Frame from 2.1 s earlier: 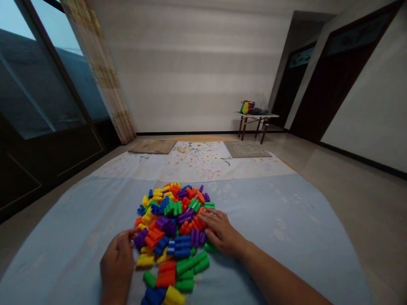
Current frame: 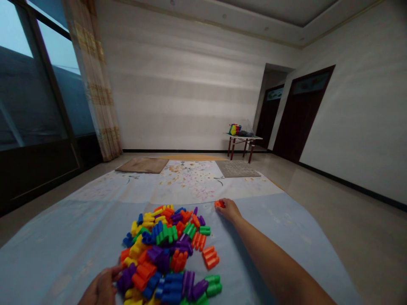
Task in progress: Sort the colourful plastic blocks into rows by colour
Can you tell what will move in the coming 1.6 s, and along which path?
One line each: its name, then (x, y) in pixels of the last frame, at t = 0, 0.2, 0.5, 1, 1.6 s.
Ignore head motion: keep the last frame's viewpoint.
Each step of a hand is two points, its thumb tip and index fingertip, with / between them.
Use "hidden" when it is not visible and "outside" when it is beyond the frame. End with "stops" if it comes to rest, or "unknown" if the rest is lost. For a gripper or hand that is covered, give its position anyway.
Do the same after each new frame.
orange plastic block: (211, 258) (211, 258) (211, 258) (212, 248) (218, 235)
right hand: (218, 207)/(217, 202) (219, 206)/(219, 199) (213, 236)/(210, 233) (211, 261)/(208, 241) (223, 241)/(218, 228)

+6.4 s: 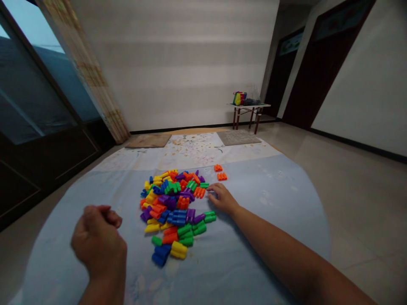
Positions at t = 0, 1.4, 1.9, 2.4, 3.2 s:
blue plastic block: (179, 218) (239, 174) (241, 163) stops
right hand: (210, 195)/(206, 192) (239, 177)/(240, 171) (239, 165)/(243, 162) (231, 172)/(230, 168) (209, 189)/(206, 184)

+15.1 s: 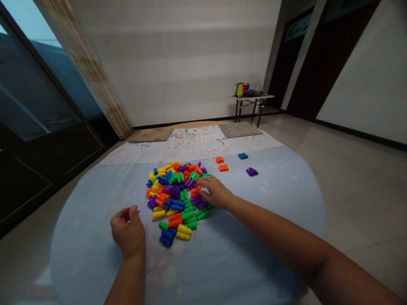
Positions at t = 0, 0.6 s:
orange plastic block: (196, 191) (221, 187)
right hand: (201, 194)/(195, 187) (223, 182)/(218, 178)

